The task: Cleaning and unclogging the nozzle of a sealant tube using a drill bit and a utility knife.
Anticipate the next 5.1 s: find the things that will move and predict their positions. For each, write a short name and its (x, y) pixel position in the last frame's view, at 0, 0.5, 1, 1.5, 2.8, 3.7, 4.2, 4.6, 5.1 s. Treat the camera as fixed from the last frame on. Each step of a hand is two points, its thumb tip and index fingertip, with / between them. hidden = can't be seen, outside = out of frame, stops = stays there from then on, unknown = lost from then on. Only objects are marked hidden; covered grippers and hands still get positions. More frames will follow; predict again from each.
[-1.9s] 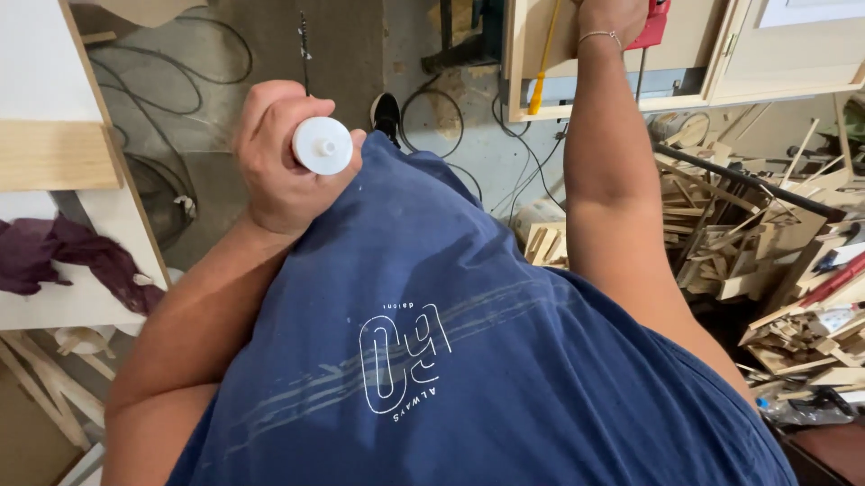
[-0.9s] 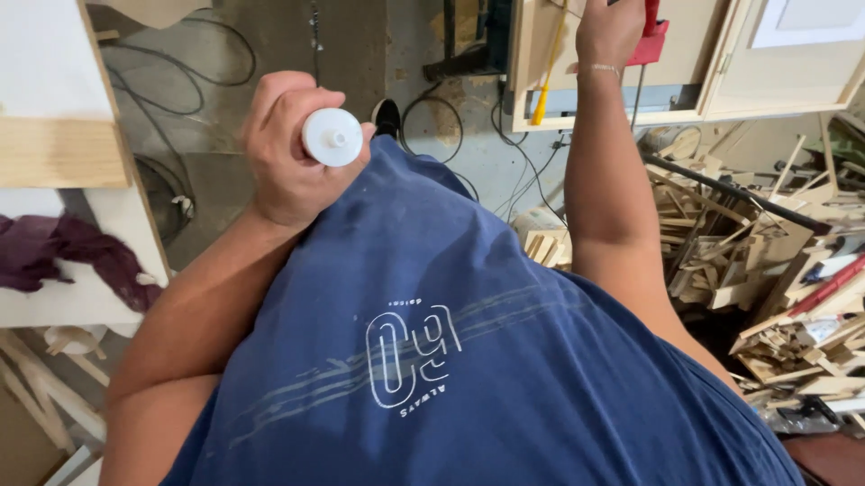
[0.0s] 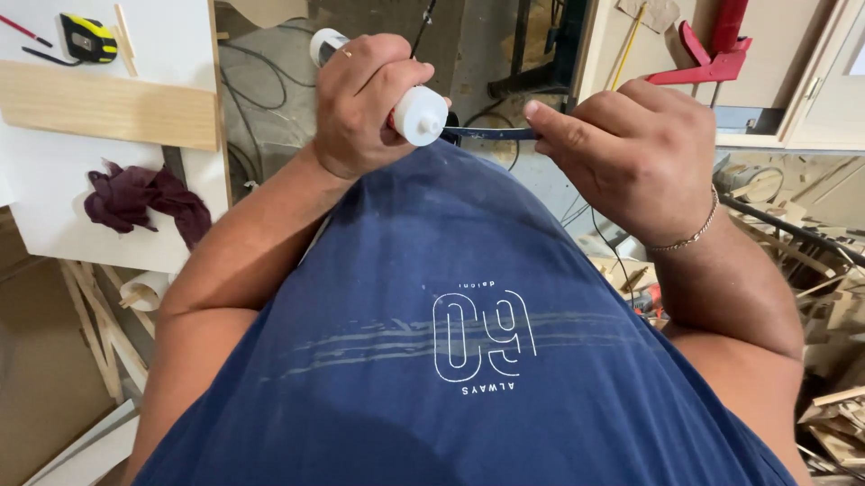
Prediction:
white sealant tube: (378, 85) (375, 80) (389, 88) (389, 81) (425, 86) (432, 100) (424, 95) (427, 83) (426, 64)
knife with teal and black handle: (534, 134) (551, 117) (551, 128) (538, 133) (563, 117) (484, 119) (496, 106) (492, 82) (499, 56)
black drill bit: (422, 30) (436, 35) (468, 52) (457, 39) (449, 13) (476, 39) (480, 36) (478, 10) outside
left hand: (444, 95)/(425, 69) (428, 84)/(424, 78) (449, 108)/(439, 96) (441, 94)/(435, 86) (459, 81)/(445, 54) (468, 108)/(470, 84) (490, 125)/(471, 82) (496, 106)/(461, 67) (487, 58)/(469, 37)
right hand: (536, 121)/(526, 110) (554, 93)/(530, 99) (552, 120)/(540, 112) (537, 137)/(526, 120) (558, 126)/(555, 121) (449, 170)/(490, 115) (460, 159)/(498, 115) (462, 124)/(493, 101) (473, 81)/(501, 90)

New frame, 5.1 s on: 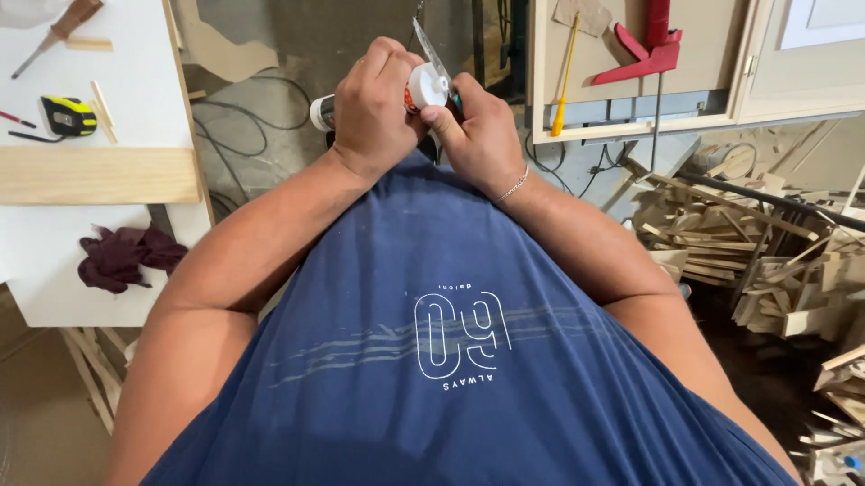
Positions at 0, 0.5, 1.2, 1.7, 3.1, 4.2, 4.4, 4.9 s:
white sealant tube: (381, 100) (411, 113) (527, 190) (664, 229) (820, 189) outside outside outside
knife with teal and black handle: (447, 84) (477, 103) (589, 224) (691, 256) outside outside outside outside
black drill bit: (415, 24) (460, 44) hidden hidden hidden hidden hidden hidden
left hand: (436, 87)/(416, 71) (464, 114)/(451, 90) (571, 229)/(566, 198) (667, 266)/(670, 235) (845, 222)/(836, 208) outside outside outside
right hand: (426, 109)/(457, 113) (457, 126)/(480, 123) (568, 236)/(574, 237) (678, 248)/(667, 257) outside/(834, 216) outside outside outside

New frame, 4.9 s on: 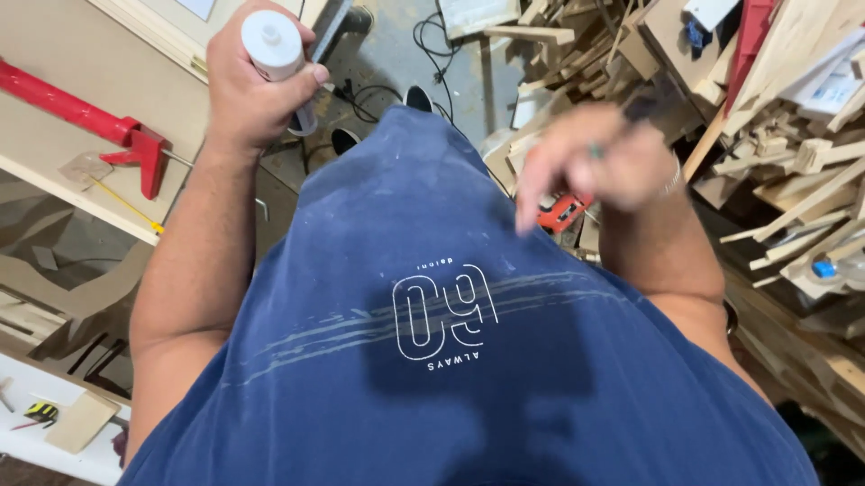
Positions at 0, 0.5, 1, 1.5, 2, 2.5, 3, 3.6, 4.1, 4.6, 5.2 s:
white sealant tube: (281, 65) (290, 119) (274, 182) (211, 267) (164, 332) (140, 318) (147, 318) (155, 313) (134, 326) stops
knife with teal and black handle: (605, 140) (543, 61) (349, 82) (264, 178) (228, 256) (218, 340) (225, 332) (234, 328) (232, 333) (219, 339) (217, 332)
black drill bit: hidden (297, 29) (277, 99) (236, 189) (201, 262) (180, 329) (183, 322) (195, 315) (193, 321) (181, 328) (180, 321)
left hand: (326, 71)/(303, 42) (340, 125)/(313, 84) (319, 186)/(294, 153) (248, 271)/(217, 249) (188, 328)/(166, 309) (171, 314)/(162, 299) (179, 310)/(164, 297) (185, 301)/(169, 294) (160, 317)/(149, 300) (155, 323)/(147, 300) (153, 320)/(142, 298)
right hand: (565, 183)/(524, 206) (493, 70)/(473, 72) (306, 116)/(301, 114) (238, 207)/(234, 203) (209, 266)/(210, 267) (191, 320)/(182, 326) (192, 314)/(190, 318) (203, 308)/(203, 312) (197, 324)/(206, 313) (179, 336)/(207, 319) (177, 341)/(217, 309)

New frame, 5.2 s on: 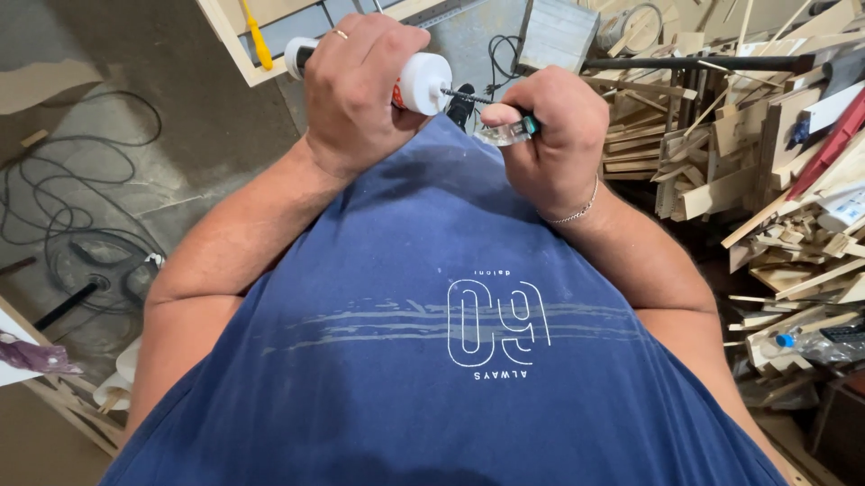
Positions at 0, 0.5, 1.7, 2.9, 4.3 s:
white sealant tube: (374, 73) (379, 79) (378, 80) (382, 77) (407, 82)
knife with teal and black handle: (520, 130) (519, 147) (495, 176) (504, 205) (489, 196)
black drill bit: (472, 97) (470, 97) (458, 123) (465, 140) (467, 123)
left hand: (444, 76)/(420, 47) (447, 81)/(419, 49) (432, 88)/(414, 51) (452, 86)/(431, 53) (439, 106)/(432, 57)
right hand: (490, 111)/(505, 111) (489, 111)/(497, 102) (470, 137)/(478, 119) (465, 163)/(492, 142) (472, 140)/(512, 152)

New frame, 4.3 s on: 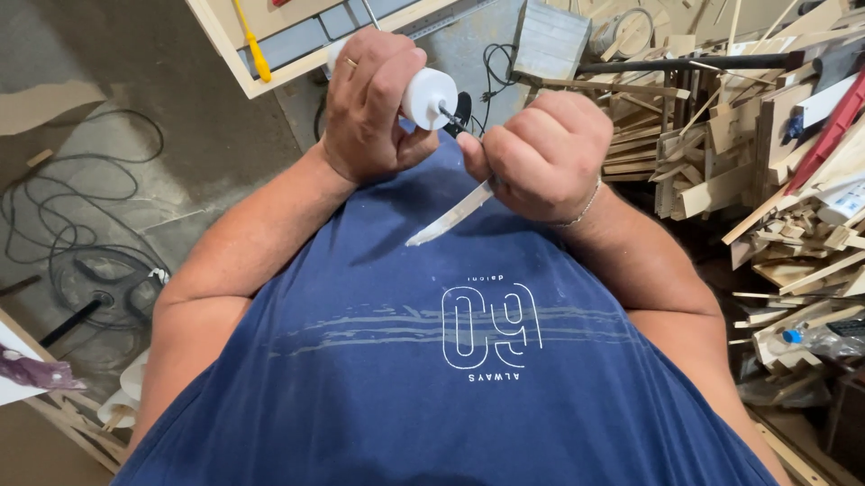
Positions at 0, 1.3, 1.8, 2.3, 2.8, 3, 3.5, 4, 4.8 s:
white sealant tube: (397, 85) (369, 77) (380, 91) (371, 93) (400, 83) (406, 76) (426, 73) (430, 51) outside
knife with teal and black handle: (481, 194) (535, 113) (525, 117) (528, 113) (521, 134) (525, 138) (610, 95) outside outside
black drill bit: (457, 123) (466, 117) (463, 112) (463, 106) (482, 88) (484, 89) (563, 66) outside outside
left hand: (430, 108)/(421, 60) (428, 80)/(412, 62) (429, 94)/(421, 61) (421, 84)/(411, 57) (443, 94)/(415, 52) (441, 84)/(412, 46) (453, 85)/(420, 41) (462, 67)/(419, 17) outside
right hand: (462, 139)/(503, 151) (490, 107)/(474, 152) (489, 109)/(475, 139) (489, 101)/(474, 138) (501, 104)/(499, 124) (503, 109)/(498, 100) (588, 72)/(563, 98) outside outside

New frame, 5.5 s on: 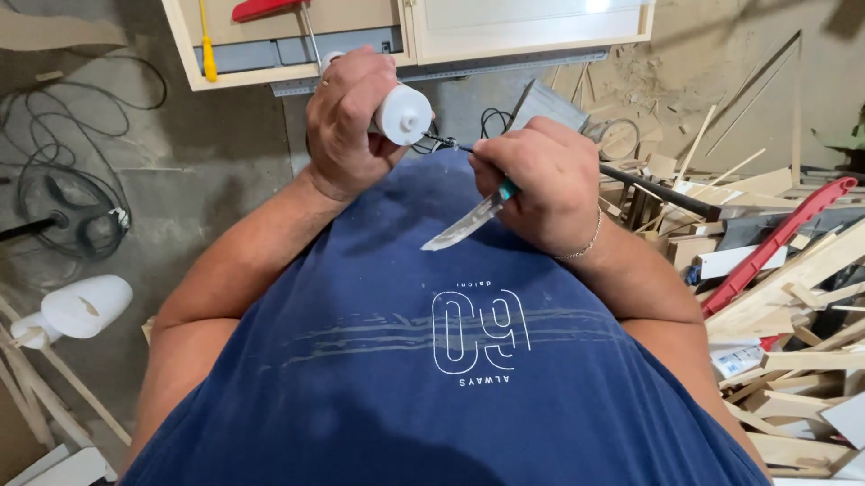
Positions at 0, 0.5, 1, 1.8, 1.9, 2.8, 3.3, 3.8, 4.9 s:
white sealant tube: (384, 103) (368, 109) (368, 119) (369, 119) (367, 119) (354, 116) (336, 114) (327, 129) (317, 123)
knife with teal and black handle: (495, 201) (464, 210) (452, 242) (457, 244) (456, 245) (496, 127) (531, 140) (463, 250) (475, 232)
black drill bit: (454, 144) (444, 151) (441, 164) (437, 162) (436, 164) (453, 146) (441, 167) (410, 182) (408, 179)
left hand: (417, 111)/(391, 84) (410, 110)/(402, 96) (418, 118)/(414, 99) (430, 131)/(424, 104) (430, 131)/(423, 103) (415, 126)/(419, 114) (389, 139)/(380, 98) (377, 161)/(384, 120) (375, 151)/(369, 116)
right hand: (478, 148)/(483, 150) (469, 154)/(469, 164) (443, 177)/(451, 182) (437, 193)/(450, 177) (435, 196)/(448, 181) (468, 118)/(483, 133) (473, 141)/(469, 154) (418, 204)/(433, 186) (429, 196)/(432, 207)

